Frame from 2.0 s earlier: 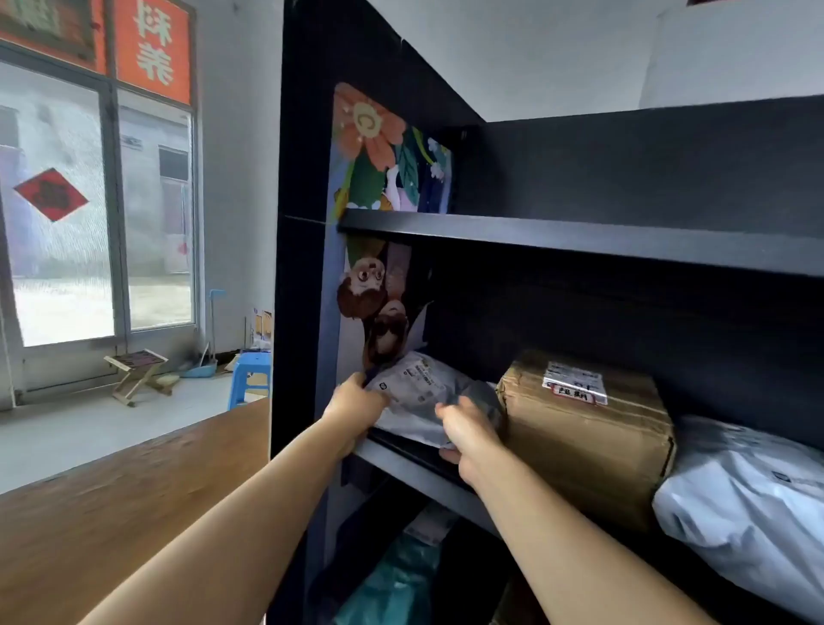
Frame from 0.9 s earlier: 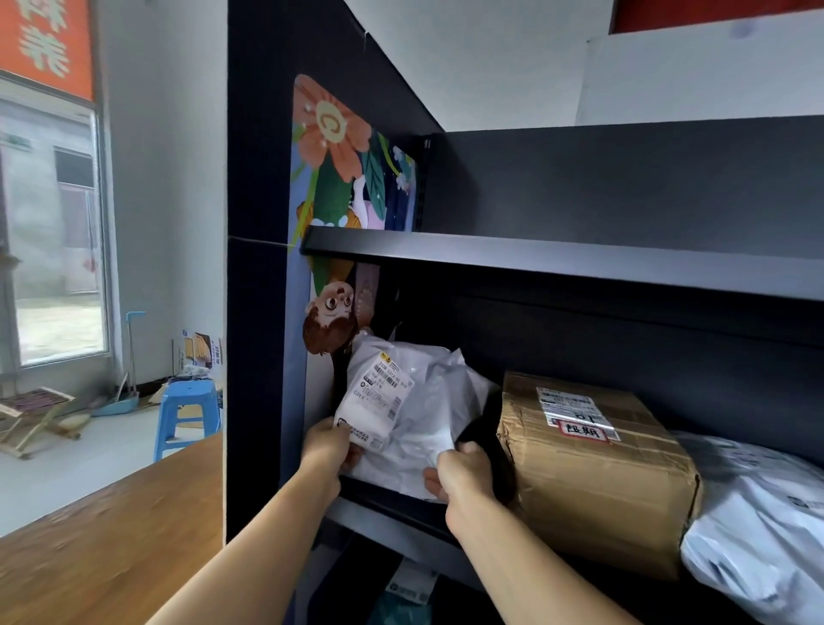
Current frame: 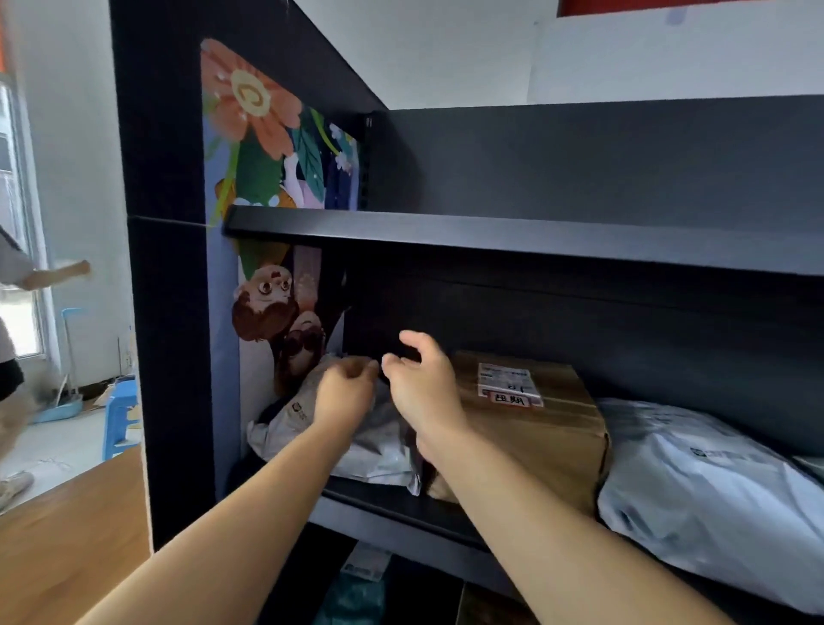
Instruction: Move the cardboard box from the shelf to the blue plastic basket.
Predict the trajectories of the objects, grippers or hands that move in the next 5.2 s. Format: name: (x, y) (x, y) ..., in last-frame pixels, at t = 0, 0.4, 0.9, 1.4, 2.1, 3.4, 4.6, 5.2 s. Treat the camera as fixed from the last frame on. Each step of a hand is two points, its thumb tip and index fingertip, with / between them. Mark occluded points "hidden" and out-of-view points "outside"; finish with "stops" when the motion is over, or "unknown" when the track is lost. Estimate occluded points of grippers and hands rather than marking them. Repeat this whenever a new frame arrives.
large cardboard box marked 01: (528, 425) (515, 442) (512, 419) (513, 376) (398, 460) hidden hidden hidden
left hand: (374, 362)/(376, 362) (467, 371)/(456, 386) (462, 389)/(460, 383) (450, 387)/(449, 366) (314, 442)/(308, 425) unknown
right hand: (389, 351)/(398, 327) (545, 354)/(566, 340) (584, 400)/(597, 383) (586, 387)/(599, 358) (482, 402)/(484, 372) unknown

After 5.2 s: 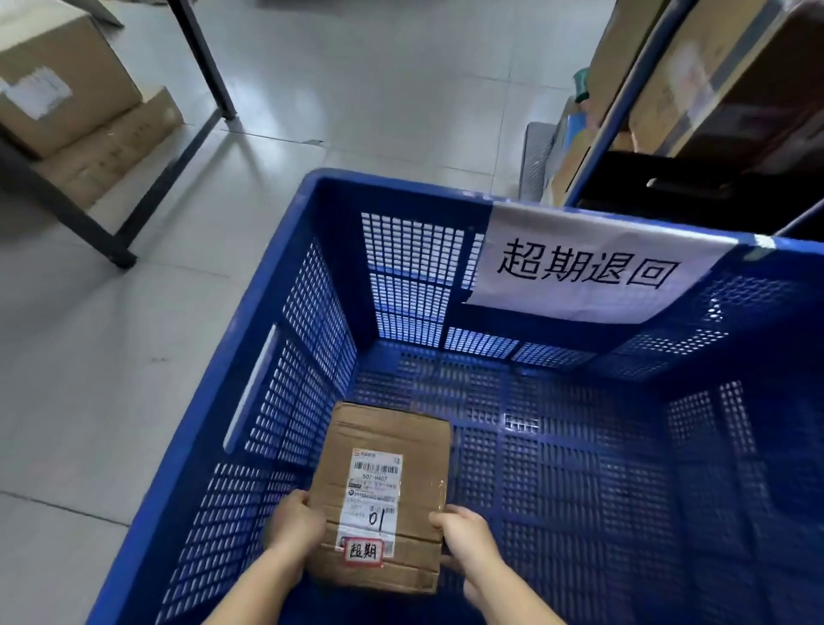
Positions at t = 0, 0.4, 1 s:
large cardboard box marked 01: (380, 496) (375, 496) (366, 516)
left hand: (323, 507)/(323, 508) (343, 516)/(345, 519) (342, 525)/(346, 525)
right hand: (428, 524)/(425, 517) (418, 518)/(412, 510) (430, 530)/(425, 536)

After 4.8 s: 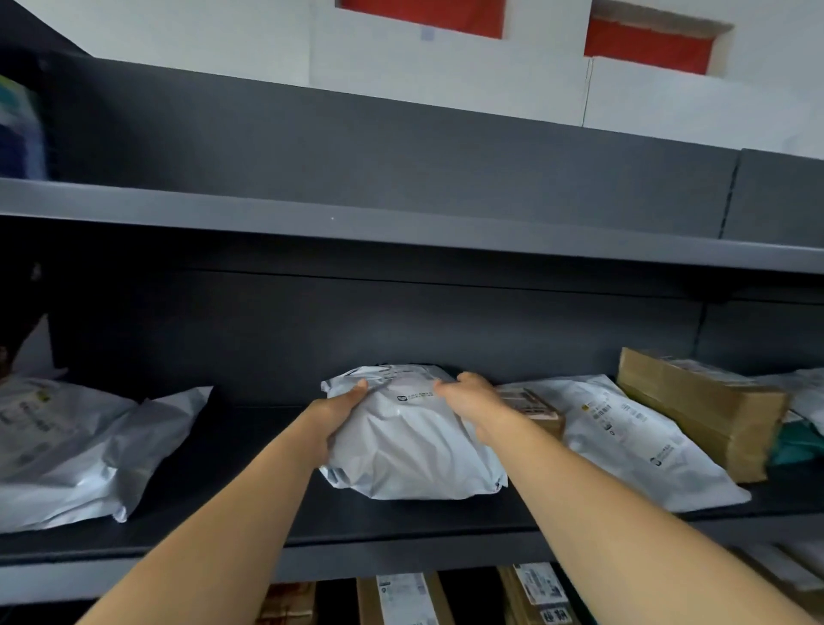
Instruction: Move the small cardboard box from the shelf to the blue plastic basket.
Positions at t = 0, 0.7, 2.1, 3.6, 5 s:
plump white mailer bag: (409, 432) (392, 412) (351, 424) stops
small cardboard box: (534, 412) (534, 412) (527, 434) (479, 332) hidden
left hand: (374, 376)/(362, 410) (370, 413)/(347, 387) (513, 395)/(519, 394) (470, 365)/(467, 335) unknown
right hand: (432, 378)/(443, 387) (442, 409)/(461, 375) (536, 378)/(531, 372) (524, 347)/(516, 331) unknown

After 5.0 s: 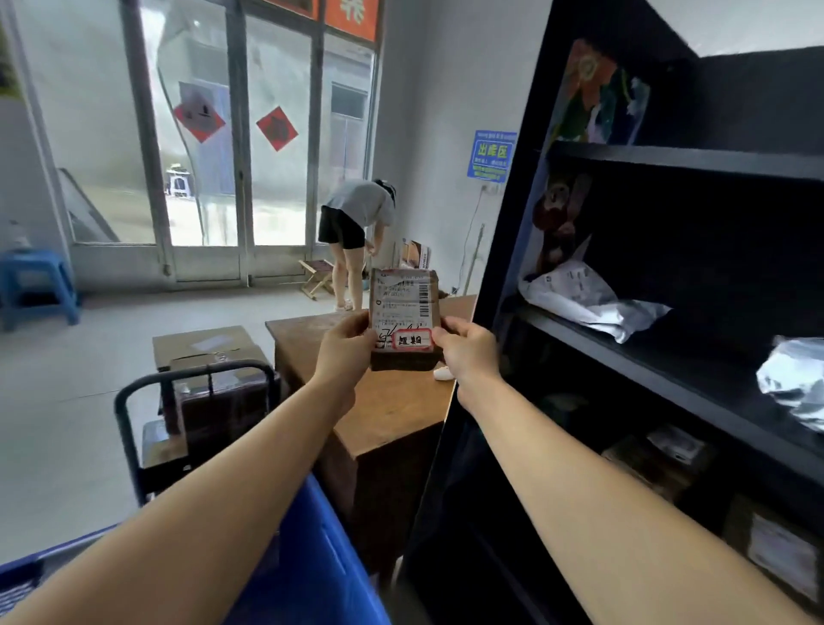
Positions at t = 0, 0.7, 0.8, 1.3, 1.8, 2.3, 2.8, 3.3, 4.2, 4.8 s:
small cardboard box: (404, 318) (217, 392) (203, 403) (123, 491) (80, 608) outside outside outside outside outside
left hand: (376, 329)/(379, 312) (194, 402)/(195, 394) (180, 416)/(178, 409) (100, 513)/(101, 508) outside outside outside outside outside (191, 542)/(196, 538)
right hand: (434, 329)/(437, 319) (255, 393)/(255, 383) (240, 401)/(239, 394) (166, 479)/(162, 476) (123, 594)/(112, 600) outside outside outside outside (208, 542)/(200, 547)

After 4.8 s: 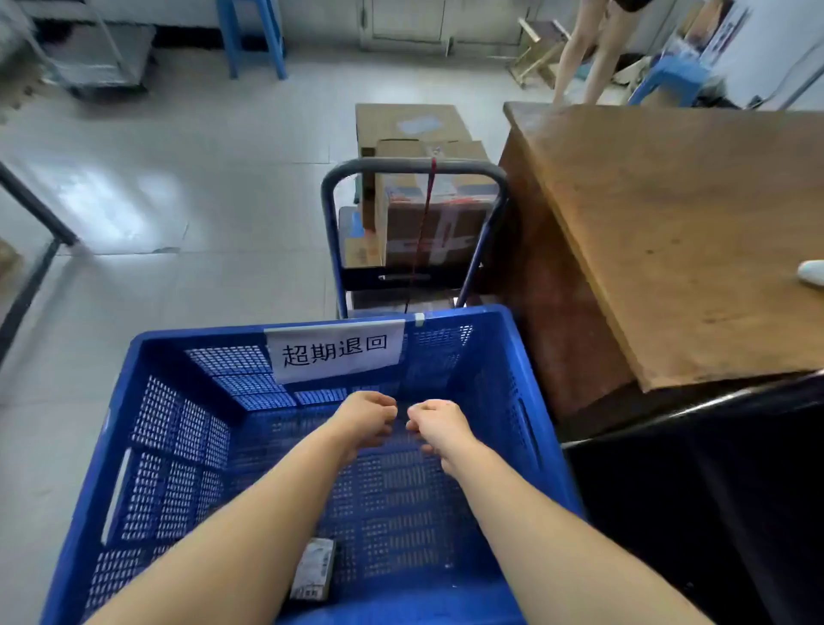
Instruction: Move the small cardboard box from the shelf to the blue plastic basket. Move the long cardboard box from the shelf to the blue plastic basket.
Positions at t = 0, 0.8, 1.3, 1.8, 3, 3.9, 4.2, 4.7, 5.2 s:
left hand: (395, 413)/(399, 408) (806, 415)/(809, 400) unknown
right hand: (412, 416)/(404, 422) outside unknown

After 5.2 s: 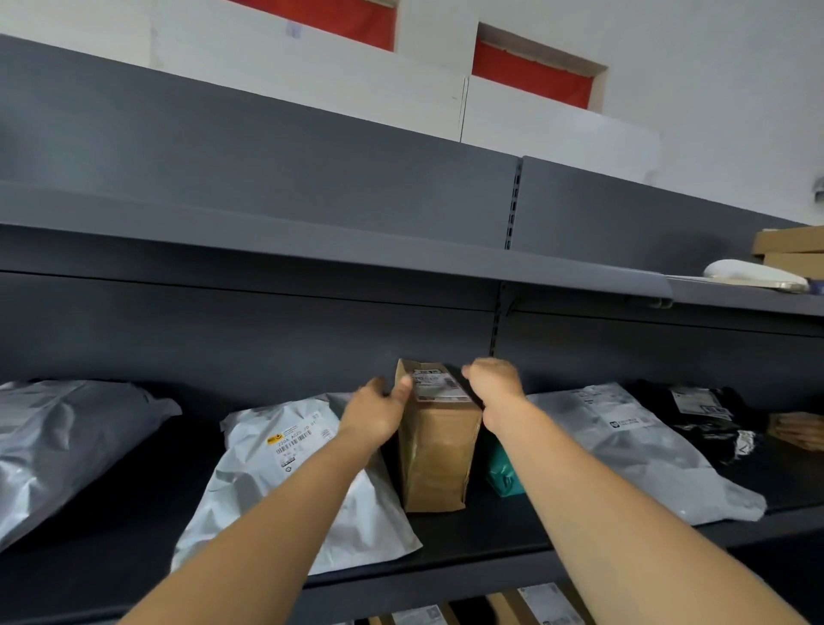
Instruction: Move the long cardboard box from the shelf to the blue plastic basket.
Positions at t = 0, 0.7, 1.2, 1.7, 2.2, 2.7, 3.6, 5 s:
long narrow cardboard box: (436, 436) (432, 435) (439, 398) (408, 387) (268, 416) hidden hidden hidden
left hand: (406, 374)/(391, 382) (431, 387)/(419, 398) (440, 404)/(432, 380) (412, 400)/(405, 368) (231, 408)/(245, 373) unknown
right hand: (465, 376)/(467, 373) (450, 386)/(448, 397) (465, 394)/(464, 371) (441, 387)/(441, 359) (299, 370)/(299, 346) unknown

